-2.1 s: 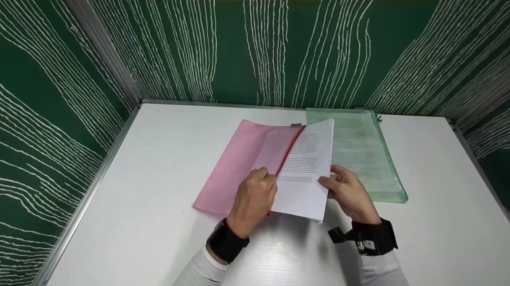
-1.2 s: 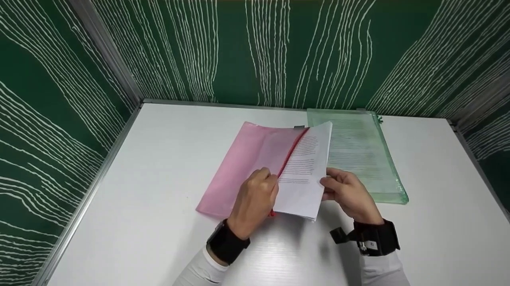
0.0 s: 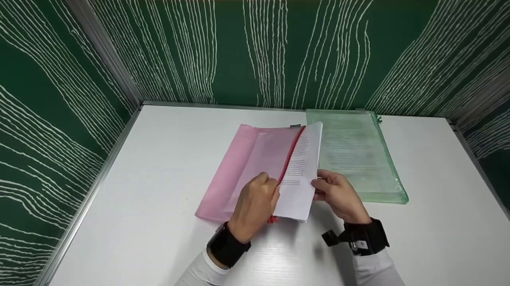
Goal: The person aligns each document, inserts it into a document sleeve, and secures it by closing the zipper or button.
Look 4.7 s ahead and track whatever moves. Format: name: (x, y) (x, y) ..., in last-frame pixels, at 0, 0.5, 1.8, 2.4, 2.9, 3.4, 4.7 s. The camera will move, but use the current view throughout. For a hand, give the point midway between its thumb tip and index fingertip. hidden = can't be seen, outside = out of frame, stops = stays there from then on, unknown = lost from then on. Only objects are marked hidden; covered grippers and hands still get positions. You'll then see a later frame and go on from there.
pink document sleeve with red zipper: (246, 172) (240, 173) (249, 173) (253, 172) (254, 173) (256, 173) (260, 175)
white printed paper stack: (277, 171) (271, 171) (269, 173) (266, 173) (264, 173) stops
left hand: (285, 186) (273, 191) (286, 187) stops
right hand: (318, 178) (315, 178) (310, 181) (309, 182) (309, 186) (308, 187) (302, 188)

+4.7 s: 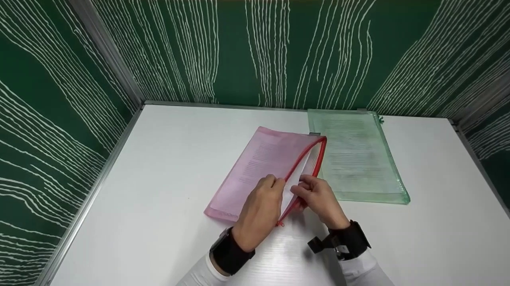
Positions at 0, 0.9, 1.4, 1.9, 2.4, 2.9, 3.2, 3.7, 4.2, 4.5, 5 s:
left hand: (292, 188) (297, 193) (299, 214) (294, 209) (289, 188) (287, 186) (289, 187) (290, 191) (290, 192) (293, 192) (296, 192)
right hand: (303, 188) (310, 178) (315, 173) (317, 172) (315, 173) (311, 177) (297, 189) (293, 192) (296, 195) (297, 197) (301, 196)

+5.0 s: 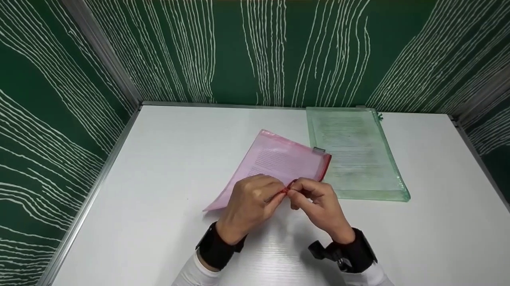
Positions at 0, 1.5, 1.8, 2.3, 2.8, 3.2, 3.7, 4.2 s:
right hand: (299, 195) (301, 191) (301, 192) (302, 189) (301, 189) (303, 186) stops

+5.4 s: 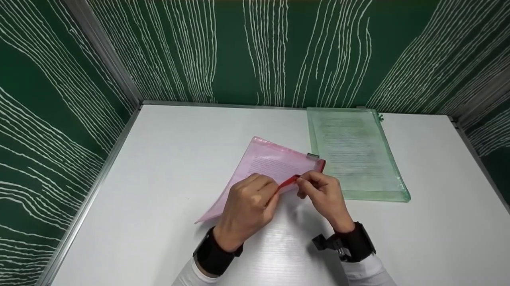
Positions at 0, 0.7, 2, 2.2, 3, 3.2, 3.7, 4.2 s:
left hand: (287, 189) (287, 187) (285, 186) (285, 187) (283, 186) (283, 186) (282, 186) (275, 182)
right hand: (308, 181) (308, 180) (312, 179) (313, 178) (316, 178) stops

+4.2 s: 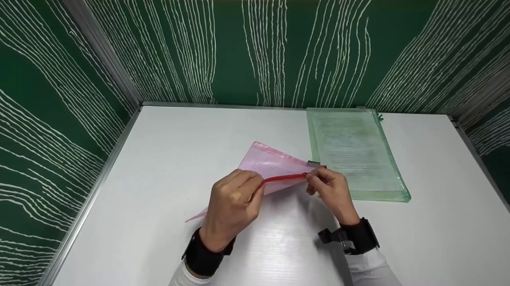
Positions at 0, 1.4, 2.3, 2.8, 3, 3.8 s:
left hand: (275, 182) (271, 181) (267, 178) (267, 178) (267, 177) (264, 176)

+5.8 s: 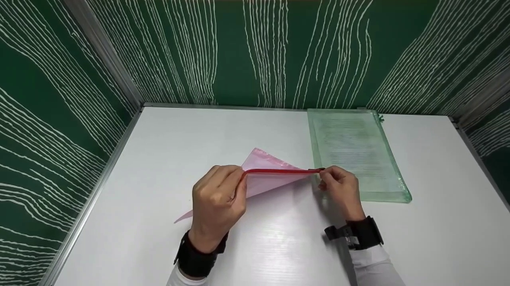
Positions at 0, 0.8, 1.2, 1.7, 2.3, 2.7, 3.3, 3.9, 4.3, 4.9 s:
pink document sleeve with red zipper: (253, 178) (251, 178) (252, 179) (253, 179) (253, 179) (252, 179) (253, 179) (253, 178) (257, 181) (267, 194)
left hand: (255, 173) (253, 172) (255, 173) (255, 173) (255, 172) (254, 172) (254, 171) (255, 172) (263, 178) (302, 204)
right hand: (332, 173) (332, 174) (334, 174) (335, 174) (338, 174) (338, 173) (339, 173) (322, 178) (306, 184) (307, 175)

